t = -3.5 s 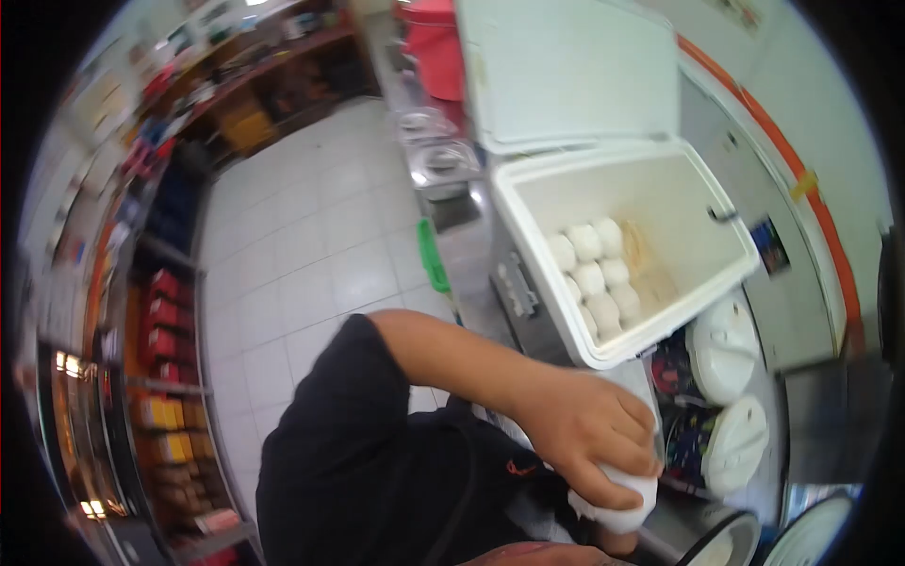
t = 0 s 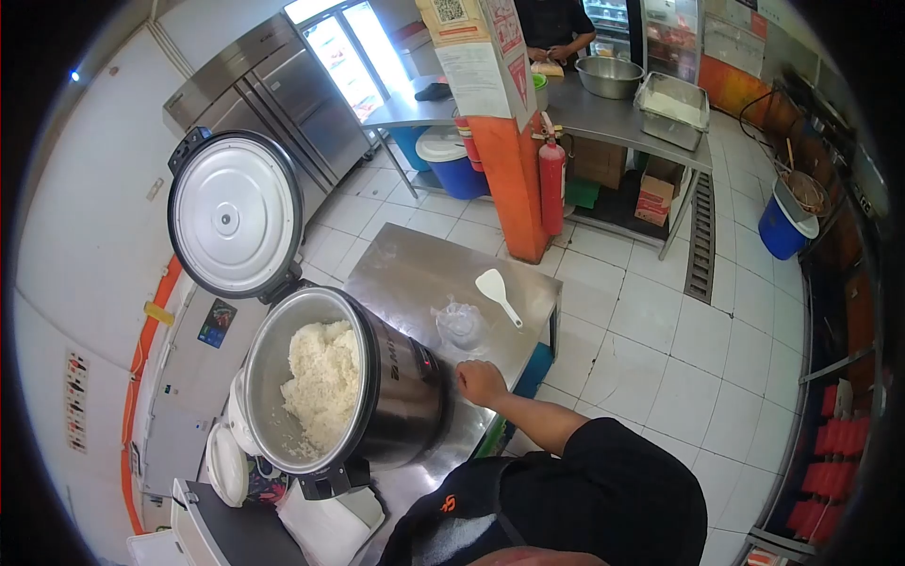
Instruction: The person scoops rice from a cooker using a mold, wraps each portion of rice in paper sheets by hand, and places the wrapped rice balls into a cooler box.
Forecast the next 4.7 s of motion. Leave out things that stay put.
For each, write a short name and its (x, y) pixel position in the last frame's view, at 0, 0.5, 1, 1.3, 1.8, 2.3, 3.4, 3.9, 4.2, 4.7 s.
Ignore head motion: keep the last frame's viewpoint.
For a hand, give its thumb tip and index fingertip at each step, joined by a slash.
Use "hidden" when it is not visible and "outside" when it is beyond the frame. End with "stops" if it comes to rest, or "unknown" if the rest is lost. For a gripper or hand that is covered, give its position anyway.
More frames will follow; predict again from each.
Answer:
teal rice mold scoop: hidden hidden hidden (331, 468) (331, 468) hidden (240, 353) (243, 344) (263, 320) (324, 383)

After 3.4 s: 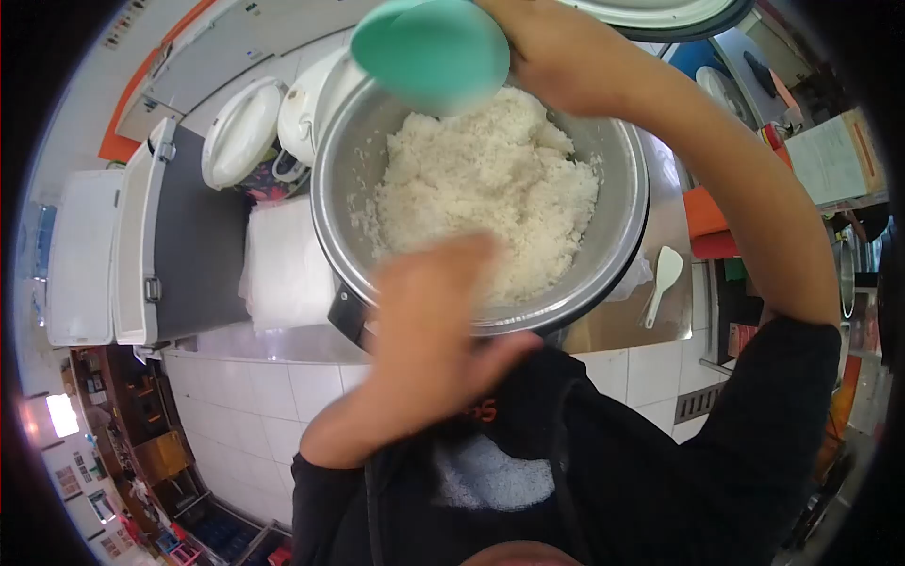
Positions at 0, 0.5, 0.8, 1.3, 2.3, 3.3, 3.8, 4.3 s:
teal rice mold scoop: (430, 51) (455, 44) (532, 55) (472, 192) (458, 273) (426, 268) (432, 320) (529, 228)
left hand: (503, 320)/(453, 231) (458, 340)/(460, 304) (298, 242)/(294, 199) (383, 297)/(353, 191) (404, 287)/(382, 189) (304, 424)/(286, 256) (295, 446)/(273, 268) (366, 416)/(354, 328)
right hand: (481, 53)/(462, 10) (515, 33)/(502, 11) (595, 50)/(574, 17) (518, 175)/(502, 163) (502, 258)/(477, 252) (488, 255)/(441, 227) (511, 314)/(471, 274) (584, 253)/(544, 231)

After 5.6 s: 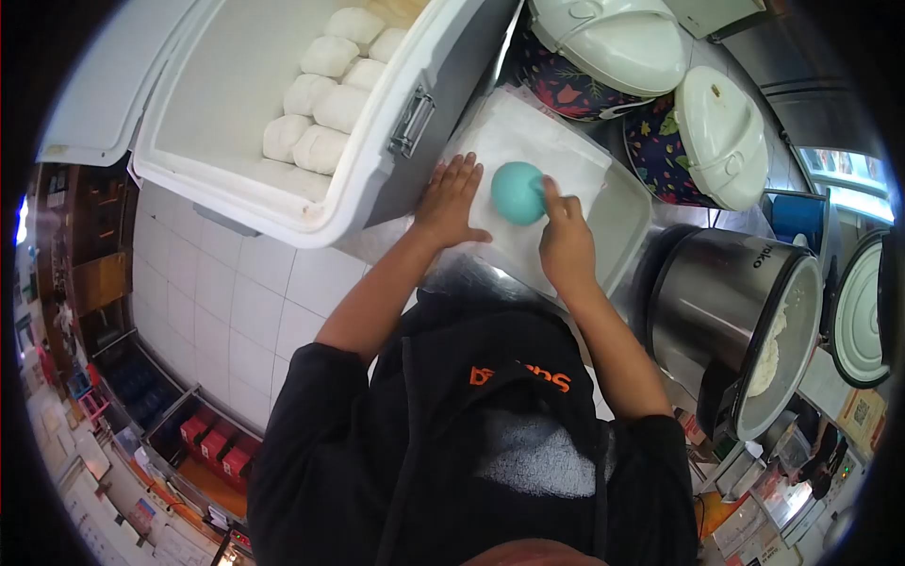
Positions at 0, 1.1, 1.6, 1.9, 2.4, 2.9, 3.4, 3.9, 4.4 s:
teal rice mold scoop: (519, 192) (528, 186) (614, 215) (631, 219) stops
white wrapping paper sheet: (530, 167) (530, 167) (530, 167) (523, 205) (526, 185) (530, 181) (521, 195) (521, 194) (538, 204)
left hand: (486, 236)/(477, 166) (489, 237)/(480, 173) (482, 255)/(481, 251) (476, 228)/(484, 220) (482, 175)/(478, 175) (505, 221)/(528, 206) (505, 197)/(512, 188) (493, 203)/(491, 196) (516, 218)/(540, 186)
right hand: (549, 226)/(543, 187) (510, 208)/(545, 169) (596, 225)/(623, 209) (557, 260)/(561, 248) (571, 203)/(578, 195) (552, 163)/(554, 156) (544, 220)/(546, 215) (561, 200)/(563, 196) (575, 202)/(583, 189)

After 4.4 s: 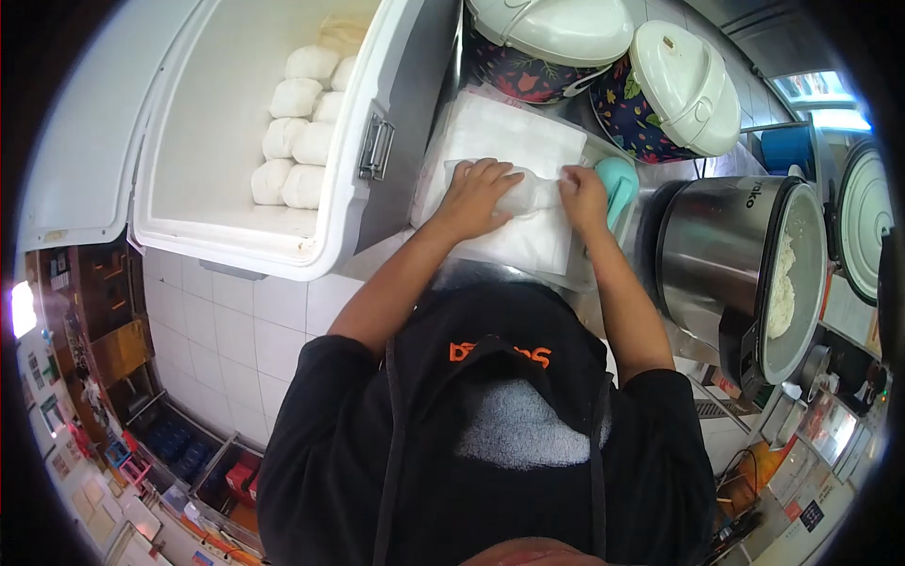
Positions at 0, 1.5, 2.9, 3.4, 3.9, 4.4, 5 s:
molded rice ball: (518, 192) (523, 192) (507, 194) (517, 186) (650, 391) (704, 383) (461, 299)
white wrapping paper sheet: (523, 192) (525, 178) (506, 187) (516, 182) (648, 376) (697, 354) (478, 265)
left hand: (504, 211)/(519, 176) (495, 171)/(501, 170) (478, 203)/(476, 201) (500, 188)/(510, 165) (650, 406)/(688, 381) (693, 410)/(720, 418) (510, 434)/(473, 476)
right hand: (558, 183)/(563, 168) (552, 187)/(549, 186) (539, 210)/(536, 201) (540, 189)/(539, 172) (632, 340)/(615, 309) (663, 336)/(653, 265) (495, 345)/(452, 177)

